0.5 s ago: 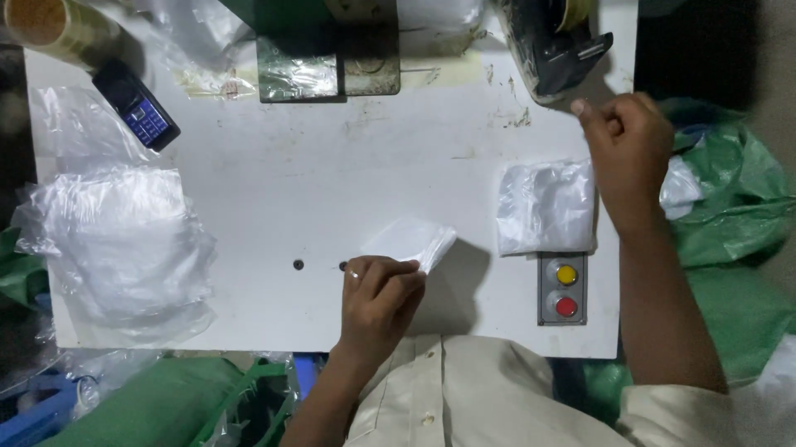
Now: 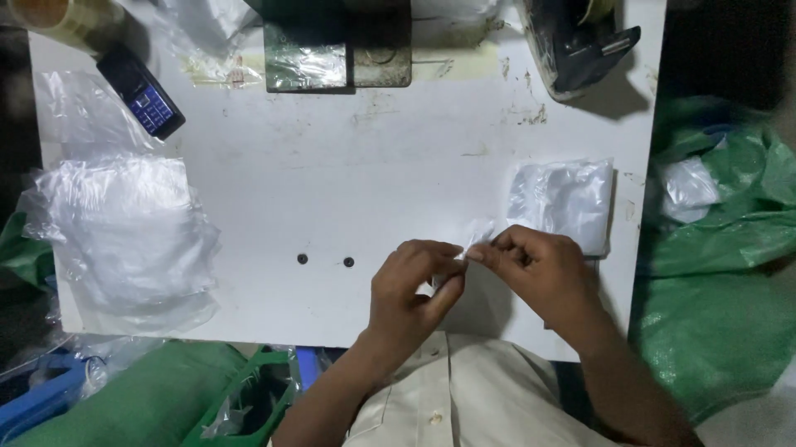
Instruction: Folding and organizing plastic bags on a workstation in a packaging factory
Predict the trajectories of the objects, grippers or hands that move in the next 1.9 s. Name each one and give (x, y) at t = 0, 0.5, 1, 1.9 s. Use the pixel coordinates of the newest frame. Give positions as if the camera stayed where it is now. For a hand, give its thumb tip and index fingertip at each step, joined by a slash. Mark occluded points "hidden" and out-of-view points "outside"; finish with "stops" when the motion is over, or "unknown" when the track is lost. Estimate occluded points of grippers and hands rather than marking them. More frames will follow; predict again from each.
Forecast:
stack of folded white plastic bags: (561, 205) (566, 209) (497, 224) (795, 204)
left hand: (463, 268)/(457, 275) (534, 210)/(494, 194) (496, 250)/(474, 206) (450, 230)/(447, 217)
right hand: (473, 253)/(492, 259) (571, 203)/(630, 168) (469, 256)/(497, 208) outside

